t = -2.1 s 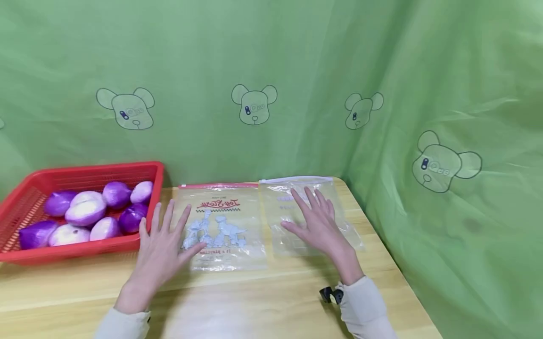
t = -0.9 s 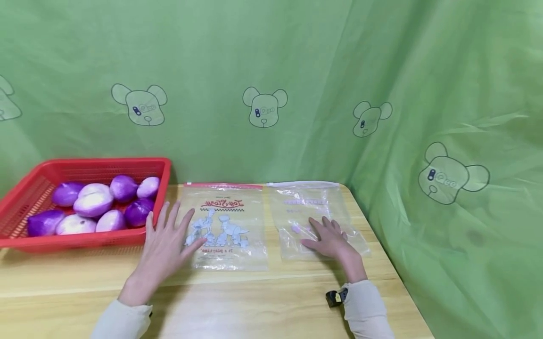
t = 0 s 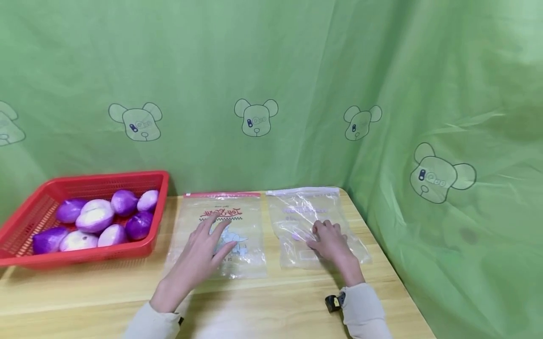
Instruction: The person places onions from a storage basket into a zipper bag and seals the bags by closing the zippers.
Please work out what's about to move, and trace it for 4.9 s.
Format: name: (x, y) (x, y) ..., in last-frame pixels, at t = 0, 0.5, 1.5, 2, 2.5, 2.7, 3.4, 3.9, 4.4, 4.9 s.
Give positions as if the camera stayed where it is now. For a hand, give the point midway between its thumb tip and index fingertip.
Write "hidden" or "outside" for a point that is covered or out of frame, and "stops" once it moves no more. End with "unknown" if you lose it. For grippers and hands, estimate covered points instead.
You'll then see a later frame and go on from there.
clear zipper bag with pale purple zip: (312, 227) (308, 220) (237, 245) (232, 252) (241, 246) (244, 242) (235, 242) (232, 238) (246, 238) (252, 237)
right hand: (322, 237) (331, 223) (285, 237) (250, 232) (244, 230) (245, 235) (260, 235) (283, 219) (298, 213) (285, 221)

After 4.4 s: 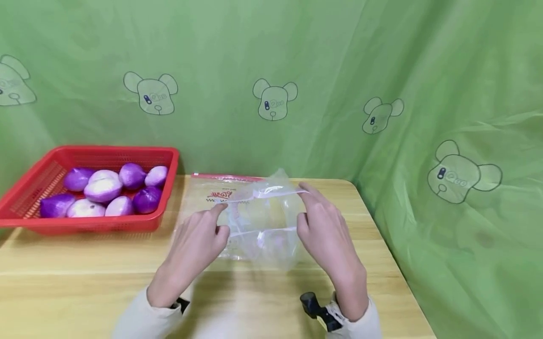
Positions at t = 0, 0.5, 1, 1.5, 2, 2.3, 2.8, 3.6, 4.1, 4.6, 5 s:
clear zipper bag with pale purple zip: (265, 221) (268, 221) (268, 230) (278, 241) (281, 240) (278, 240) (278, 241) (277, 243) (276, 243) (282, 240) (284, 240)
purple peeled onion: (120, 207) (120, 207) (120, 207) (120, 207) (120, 207) hidden hidden (122, 200) (121, 194) (127, 192) (138, 181)
left hand: (238, 215) (243, 222) (241, 222) (251, 221) (202, 192) (171, 190) (150, 205) (140, 199) (144, 196) (141, 186) (155, 178)
right hand: (315, 201) (301, 209) (287, 222) (296, 215) (299, 214) (294, 216) (293, 218) (292, 219) (291, 219) (298, 216) (300, 214)

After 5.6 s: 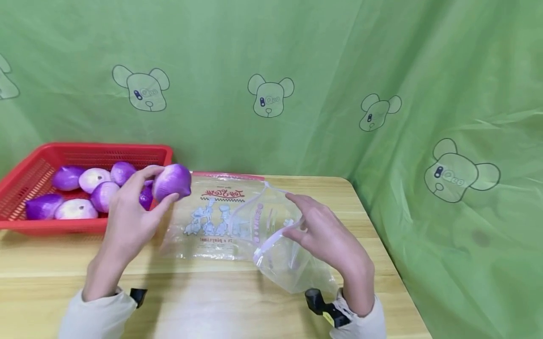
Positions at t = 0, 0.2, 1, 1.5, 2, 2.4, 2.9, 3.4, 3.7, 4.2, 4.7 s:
clear zipper bag with pale purple zip: (280, 239) (279, 239) (275, 238) (270, 232) (272, 228) (269, 227) (267, 212) (267, 221) (264, 223) (264, 226) (266, 226)
purple peeled onion: (171, 184) (190, 191) (235, 216) (234, 222) (277, 242) (283, 246) (271, 224) (270, 233) (269, 233) (275, 235) (282, 238)
left hand: (186, 182) (203, 190) (251, 215) (252, 218) (252, 223) (254, 230) (253, 230) (260, 241) (248, 233) (202, 200) (174, 186)
right hand: (297, 211) (296, 211) (291, 213) (288, 210) (289, 209) (294, 194) (315, 191) (287, 204) (290, 212) (291, 208) (294, 208)

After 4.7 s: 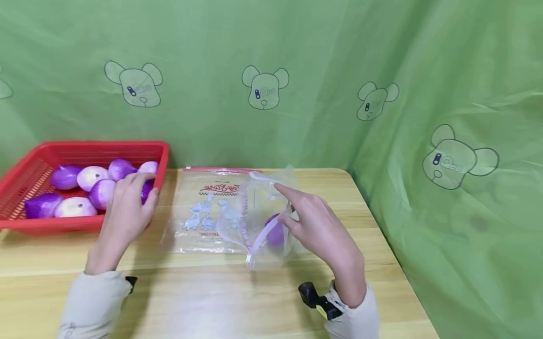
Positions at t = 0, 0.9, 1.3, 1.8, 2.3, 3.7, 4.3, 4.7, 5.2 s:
purple peeled onion: (277, 230) (277, 235) (278, 238) (279, 238) (279, 239) (278, 241) (274, 241) (274, 240) (270, 241)
dark purple peeled onion: (145, 191) (140, 190) (139, 193) (138, 190) (136, 187) (159, 181) (173, 187) (188, 192) (228, 215)
left hand: (170, 181) (160, 192) (158, 191) (155, 183) (153, 176) (175, 175) (196, 184) (214, 190) (254, 213)

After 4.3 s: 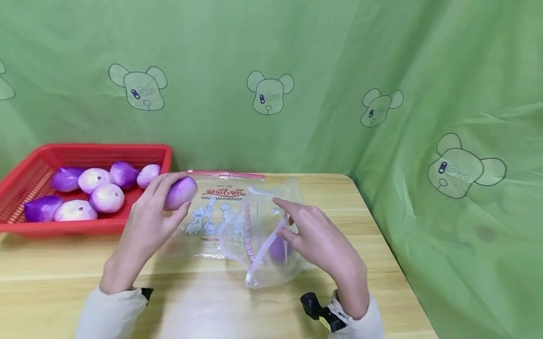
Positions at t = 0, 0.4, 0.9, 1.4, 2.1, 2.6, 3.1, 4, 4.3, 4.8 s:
clear zipper bag with pale purple zip: (266, 234) (266, 234) (267, 236) (268, 231) (269, 231) (274, 236) (275, 241) (285, 229) (280, 233) (275, 235)
dark purple peeled onion: (179, 193) (196, 199) (240, 222) (258, 246) (258, 246) (266, 253) (270, 258) (290, 252) (286, 255) (281, 257)
left hand: (201, 189) (220, 195) (260, 219) (263, 228) (249, 224) (257, 224) (252, 222) (232, 204) (205, 205) (162, 201)
right hand: (290, 215) (290, 215) (289, 214) (290, 210) (296, 199) (309, 203) (313, 204) (303, 210) (298, 211) (295, 210)

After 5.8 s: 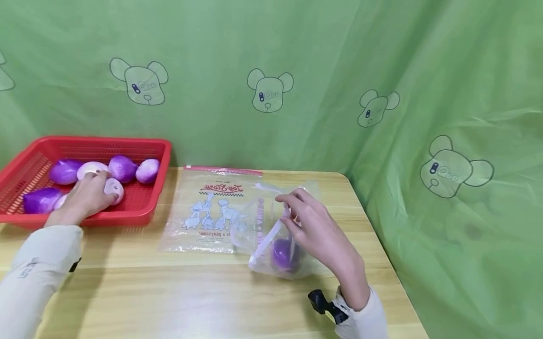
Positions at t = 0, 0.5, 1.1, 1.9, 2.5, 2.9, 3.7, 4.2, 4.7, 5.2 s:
clear zipper bag with pale purple zip: (279, 232) (279, 229) (280, 232) (284, 230) (286, 229) (288, 229) (281, 235) (276, 238) (283, 232) (293, 224)
dark purple peeled onion: (284, 255) (285, 253) (288, 254) (291, 253) (293, 251) (295, 251) (286, 257) (278, 260) (286, 253) (296, 246)
white and purple peeled onion: (109, 191) (120, 186) (117, 182) (145, 183) (181, 189) (205, 196) (248, 222) (257, 235) (269, 231) (284, 221)
left hand: (129, 184) (137, 180) (137, 175) (160, 179) (199, 186) (219, 194) (263, 222) (271, 230) (267, 231) (269, 237)
right hand: (290, 208) (289, 202) (291, 202) (294, 202) (299, 200) (300, 200) (288, 206) (286, 210) (304, 198) (319, 190)

